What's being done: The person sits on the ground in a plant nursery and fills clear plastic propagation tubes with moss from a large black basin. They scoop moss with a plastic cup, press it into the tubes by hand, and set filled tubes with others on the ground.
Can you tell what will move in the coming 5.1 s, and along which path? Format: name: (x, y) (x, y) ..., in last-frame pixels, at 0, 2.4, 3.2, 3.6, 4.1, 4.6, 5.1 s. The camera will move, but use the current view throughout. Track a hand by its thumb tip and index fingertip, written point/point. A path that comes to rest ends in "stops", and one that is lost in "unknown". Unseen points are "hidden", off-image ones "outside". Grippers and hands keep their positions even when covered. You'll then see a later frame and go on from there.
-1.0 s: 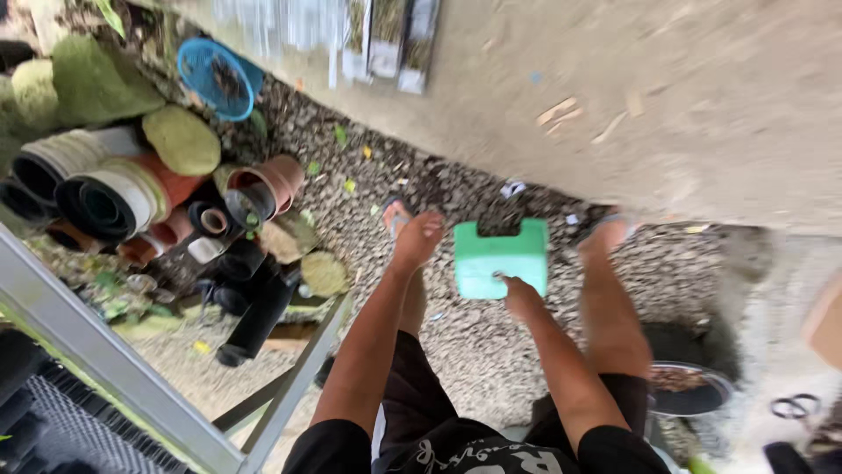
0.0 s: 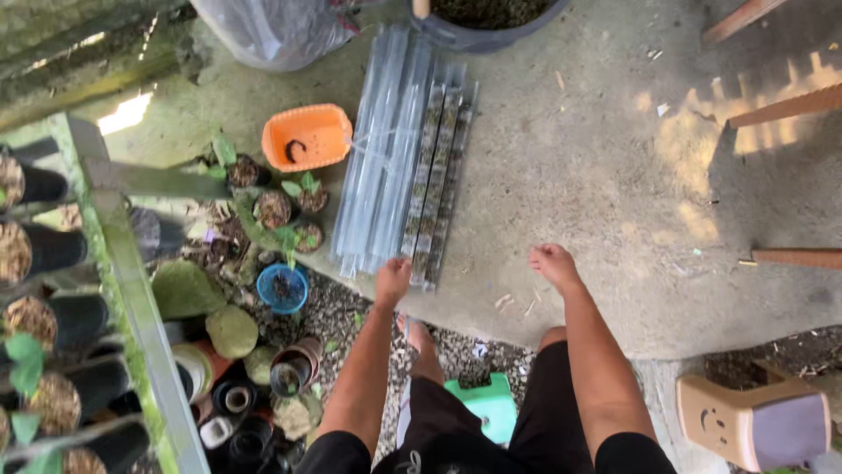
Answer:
large black basin of moss: (487, 16) outside (530, 232) (570, 262) (565, 276) (560, 289) (569, 280)
long clear plastic tube filled with moss: hidden outside (465, 218) (565, 297) (569, 307) (561, 311) (562, 296)
small tan roll of tape: (421, 8) outside (420, 111) (438, 218) (462, 245) (474, 248) (478, 252)
left hand: (417, 249)/(412, 253) outside (402, 134)/(395, 122) (452, 218)/(440, 194) (466, 253)/(449, 230) (471, 255)/(463, 246) (469, 256)/(460, 256)
right hand: (526, 237)/(525, 244) (594, 0)/outside (666, 279)/(669, 274) (664, 348)/(677, 338) (638, 343)/(651, 334) (624, 352)/(634, 342) (514, 369)/(515, 364)

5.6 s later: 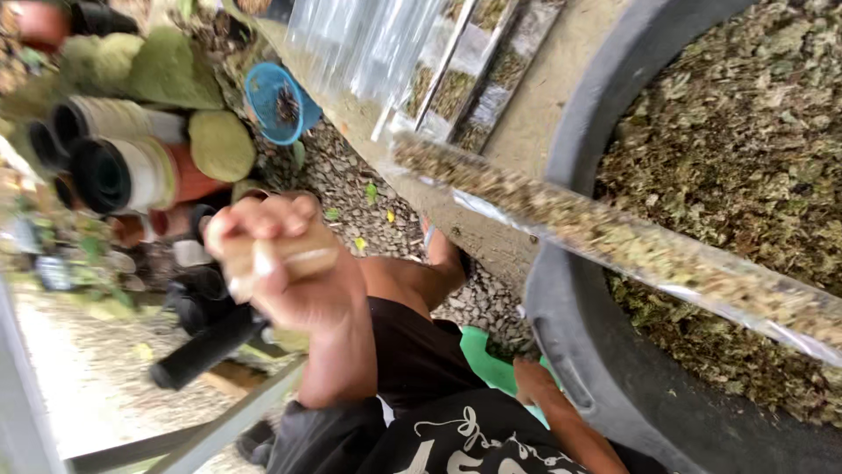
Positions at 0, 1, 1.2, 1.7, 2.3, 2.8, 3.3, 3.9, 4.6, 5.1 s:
green plastic stool: (500, 370) hidden hidden hidden hidden hidden hidden hidden (547, 402) (547, 402)
long clear plastic tube filled with moss: (618, 242) (618, 242) (618, 242) (618, 242) outside outside outside outside outside outside
small tan roll of tape: (283, 254) (410, 442) (412, 363) (596, 306) (583, 333) stops
left hand: (265, 251)/(229, 216) (412, 316)/(394, 276) (418, 278)/(406, 256) (611, 276)/(601, 246) (592, 301)/(564, 238) (497, 275)/(533, 261) (495, 336)/(582, 391) (599, 438)/(663, 416) (614, 422)/(634, 421) (632, 436)/(680, 464)
right hand: (497, 360)/(504, 353) (503, 390)/(513, 385) outside/(530, 468) outside outside outside outside outside outside outside

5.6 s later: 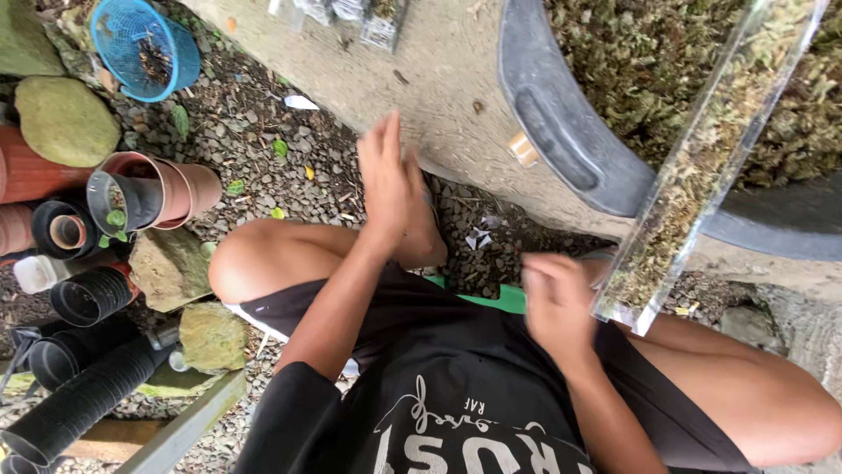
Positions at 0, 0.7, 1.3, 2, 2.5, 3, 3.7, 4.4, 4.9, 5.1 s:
long clear plastic tube filled with moss: (721, 132) (721, 132) (721, 132) (721, 132) (621, 111) (600, 157) (647, 94) (614, 100) (626, 112) (623, 116)
small clump of moss: hidden hidden hidden hidden hidden hidden hidden (706, 150) (750, 150) (715, 205)
left hand: (414, 155)/(406, 123) (401, 88)/(403, 60) (416, 89)/(415, 80) (490, 244)/(504, 228) (556, 263)/(596, 262) (566, 263)/(615, 268) (569, 245)/(629, 257) (557, 229)/(624, 276) (564, 225)/(632, 275) (564, 224)/(631, 275)
right hand: (536, 269)/(536, 260) (474, 120)/(471, 113) (474, 196)/(476, 184) (519, 306)/(523, 306) (536, 363)/(550, 349) (551, 349)/(566, 341) (750, 297)/(781, 280) (723, 178)/(712, 158) (758, 167)/(744, 139) (755, 206)/(744, 185)

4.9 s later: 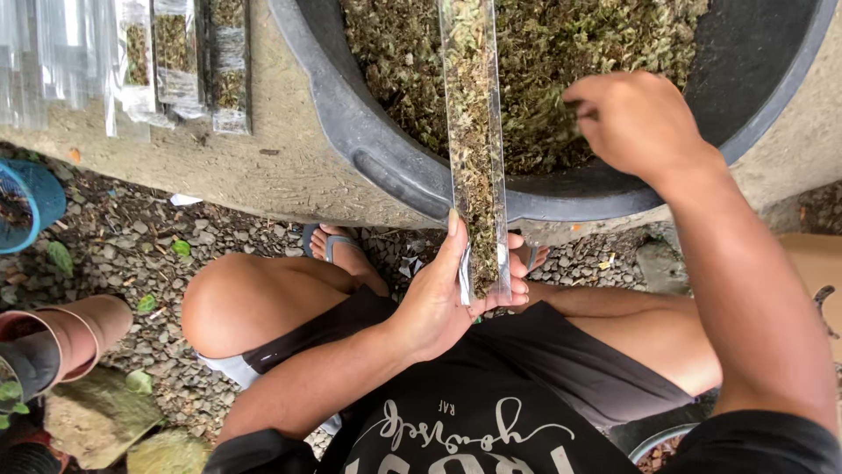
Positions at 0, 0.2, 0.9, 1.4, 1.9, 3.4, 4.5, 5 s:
large black basin of moss: (546, 55) (546, 55) (546, 55) (546, 55) (547, 51) (543, 151) stops
long clear plastic tube filled with moss: (472, 112) (471, 115) (467, 120) (459, 114) (479, 96) (486, 160) (489, 150) (491, 150)
small clump of moss: (574, 113) (561, 164) (580, 185) (578, 188) hidden (505, 306) (506, 308) (510, 315)
left hand: (448, 220)/(518, 242) (448, 219)/(518, 242) (446, 219)/(516, 235) (444, 220)/(512, 233) (463, 216)/(528, 231) (457, 248)/(528, 267) (457, 246)/(525, 260) (456, 243)/(528, 257)
right hand: (584, 124)/(566, 106) (588, 156)/(574, 142) (590, 185)/(566, 174) (570, 204)/(552, 177) (566, 222)/(559, 185) (496, 314)/(500, 315) (502, 317)/(511, 321) (507, 331)/(531, 346)

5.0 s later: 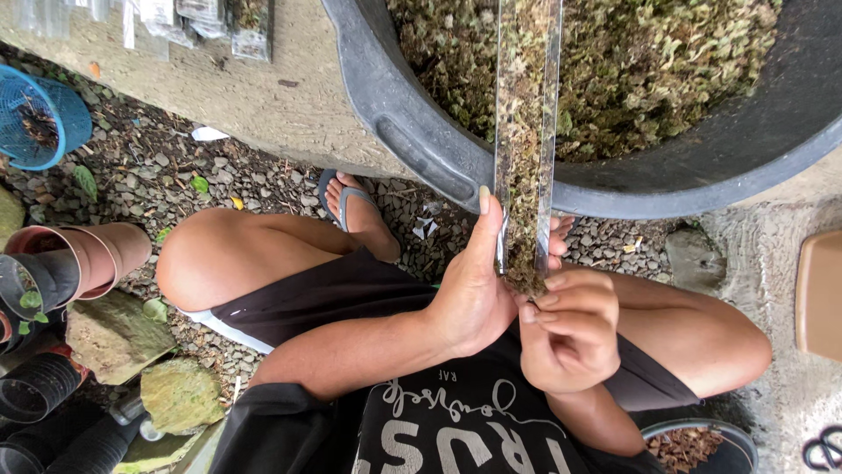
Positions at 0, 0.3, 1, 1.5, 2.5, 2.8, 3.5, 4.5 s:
long clear plastic tube filled with moss: (528, 105) (526, 116) (523, 113) (522, 117) stops
small clump of moss: (526, 280) (528, 283) (518, 261) (519, 252) (520, 263) (522, 258) (524, 267) (524, 256)
left hand: (477, 198)/(554, 222) (477, 201)/(554, 225) (476, 203)/(553, 227) (478, 211)/(557, 228) (483, 214)/(562, 229) (484, 215)/(559, 226) (483, 215)/(564, 227) (487, 226)/(562, 232)
right hand: (521, 297)/(545, 314) (528, 295)/(546, 304) (522, 282)/(526, 272) (527, 267)/(525, 258) (514, 282)/(531, 265) (525, 264)/(532, 265) (529, 290)/(557, 261) (528, 282)/(520, 260)

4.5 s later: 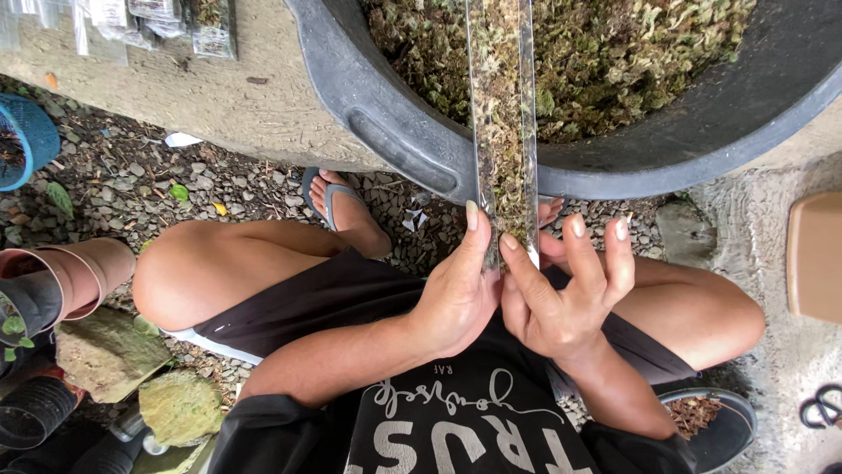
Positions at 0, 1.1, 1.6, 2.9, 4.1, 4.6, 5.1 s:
long clear plastic tube filled with moss: (503, 99) (505, 96) (504, 97) (500, 90) outside outside (493, 179)
small clump of moss: (510, 237) (512, 252) (511, 248) (509, 243) (474, 193) hidden hidden
left hand: (471, 210)/(547, 210) (470, 214)/(541, 208) (474, 213)/(547, 206) (432, 224)/(509, 229) outside (429, 83)/outside (442, 220)/(526, 180)
right hand: (516, 263)/(506, 242) (510, 274)/(532, 233) (528, 256)/(553, 232) (563, 303)/(611, 269) (589, 231)/(607, 221) (654, 210)/(755, 174) (624, 252)/(633, 176)

